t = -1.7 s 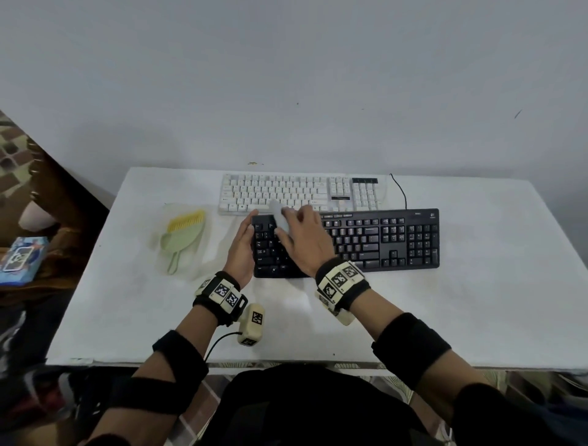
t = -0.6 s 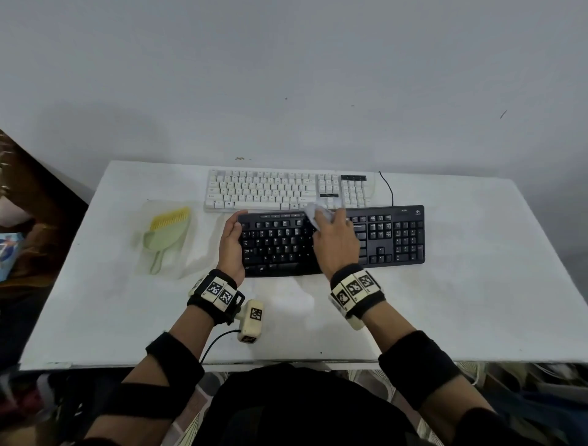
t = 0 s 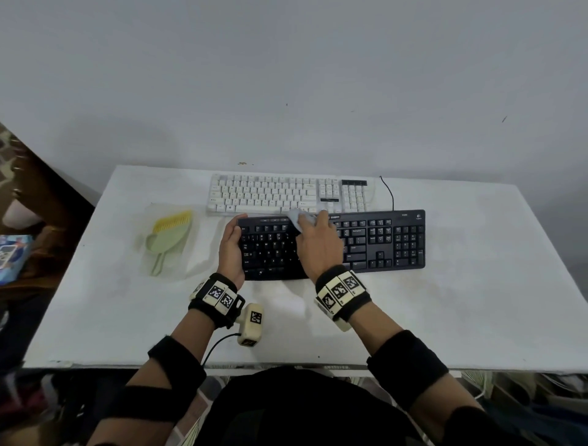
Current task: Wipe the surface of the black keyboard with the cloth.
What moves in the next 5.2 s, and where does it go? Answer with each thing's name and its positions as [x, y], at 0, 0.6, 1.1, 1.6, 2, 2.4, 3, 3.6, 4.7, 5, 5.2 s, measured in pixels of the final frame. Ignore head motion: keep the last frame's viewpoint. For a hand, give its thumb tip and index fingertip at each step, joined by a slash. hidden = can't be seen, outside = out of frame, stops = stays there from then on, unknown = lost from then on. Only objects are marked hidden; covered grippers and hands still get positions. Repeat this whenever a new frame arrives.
light grey cloth: [297, 219] [314, 213] [328, 216] [322, 221] [264, 224] [281, 224] [267, 225] [294, 224] [303, 222] [336, 219] [306, 220]
right hand: [302, 235]/[305, 219] [320, 232]/[320, 214] [329, 227]/[333, 216] [331, 239]/[325, 220] [265, 236]/[265, 226] [284, 232]/[285, 226] [270, 234]/[272, 229] [298, 232]/[295, 226] [305, 231]/[302, 223] [338, 222]/[339, 217] [303, 225]/[305, 218]

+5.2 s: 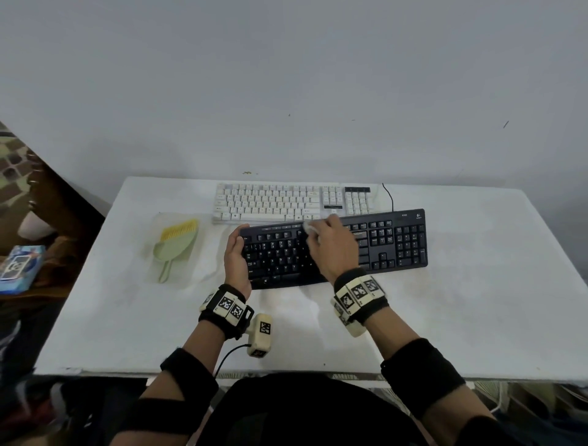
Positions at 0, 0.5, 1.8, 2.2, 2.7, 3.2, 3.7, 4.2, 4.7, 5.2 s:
light grey cloth: [310, 227] [248, 238] [286, 233] [267, 232] [273, 228] [283, 227] [277, 227] [295, 225] [319, 222] [324, 222]
left hand: [241, 240]/[252, 229] [224, 233]/[251, 230] [242, 227]/[253, 218] [242, 231]/[250, 219] [240, 234]/[247, 222] [239, 235]/[247, 223] [242, 236]/[244, 220] [240, 236]/[245, 223] [238, 230]/[247, 222] [248, 225]/[256, 218]
right hand: [307, 232]/[308, 225] [253, 241]/[252, 234] [289, 234]/[294, 234] [274, 239]/[275, 234] [279, 235]/[281, 228] [287, 229]/[291, 225] [281, 226]/[286, 224] [296, 223]/[302, 223] [321, 217]/[324, 218] [327, 218]/[329, 219]

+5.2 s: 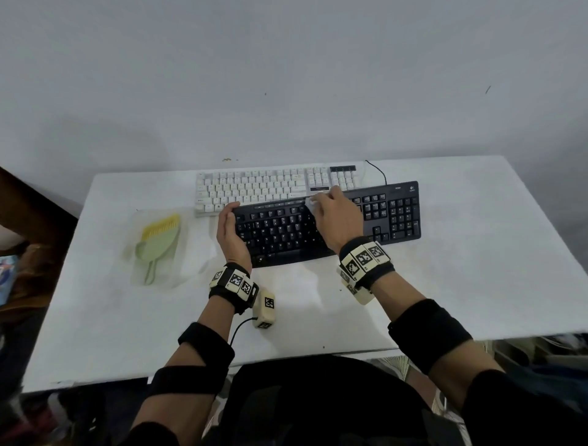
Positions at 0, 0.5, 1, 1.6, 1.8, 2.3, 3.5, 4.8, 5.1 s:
light grey cloth: [311, 205] [320, 205] [334, 204] [351, 201] [372, 198] [359, 201] [241, 228] [268, 219] [271, 221]
right hand: [315, 202]/[317, 202] [328, 201]/[328, 204] [339, 199]/[339, 201] [358, 197]/[357, 197] [381, 193]/[379, 193] [368, 192]/[365, 193] [247, 229]/[248, 225] [267, 215]/[273, 215] [276, 220]/[278, 217]

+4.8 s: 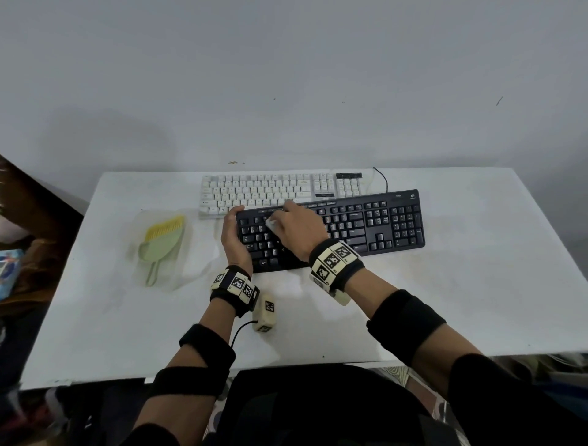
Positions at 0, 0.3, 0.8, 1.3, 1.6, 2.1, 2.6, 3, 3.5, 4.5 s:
light grey cloth: [272, 224] [275, 226] [278, 225] [314, 218] [311, 225] [304, 228] [330, 230] [349, 233] [355, 233] [371, 231]
right hand: [272, 220]/[278, 220] [280, 226]/[283, 223] [282, 222]/[286, 221] [316, 214]/[320, 217] [311, 218]/[316, 220] [305, 219]/[306, 220] [332, 215]/[333, 219] [352, 207]/[356, 213] [360, 205]/[365, 212] [371, 206]/[382, 208]

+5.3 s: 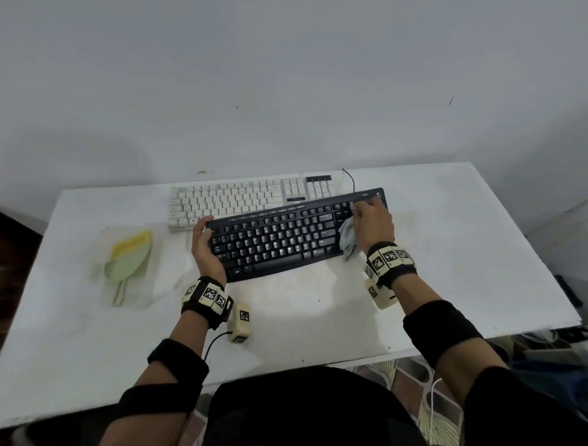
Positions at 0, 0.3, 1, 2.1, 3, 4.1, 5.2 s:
light grey cloth: [347, 236] [278, 254] [218, 259] [242, 280] [281, 275] [279, 264] [283, 267]
left hand: [212, 230]/[214, 220] [205, 223]/[215, 218] [204, 226]/[216, 219] [220, 251]/[222, 230] [222, 243]/[218, 223] stops
right hand: [355, 210]/[354, 209] [270, 228]/[271, 222] [225, 258]/[222, 251] [235, 261]/[234, 257] [270, 241]/[275, 243] [274, 232]/[278, 230] [277, 232]/[282, 235]

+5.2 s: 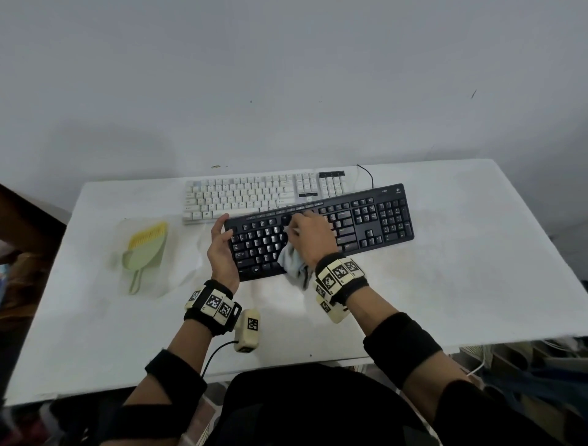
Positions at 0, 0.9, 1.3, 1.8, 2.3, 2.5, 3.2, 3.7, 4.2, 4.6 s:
light grey cloth: [293, 262] [326, 252] [339, 245] [339, 246] [340, 248] [336, 250] [362, 240] [364, 241] [378, 233] [392, 231]
right hand: [288, 227]/[293, 230] [326, 219]/[331, 224] [348, 215]/[352, 219] [349, 216]/[353, 221] [346, 216]/[349, 220] [341, 218]/[345, 221] [375, 209]/[379, 214] [372, 207]/[375, 212] [388, 200]/[391, 206] [407, 202]/[409, 207]

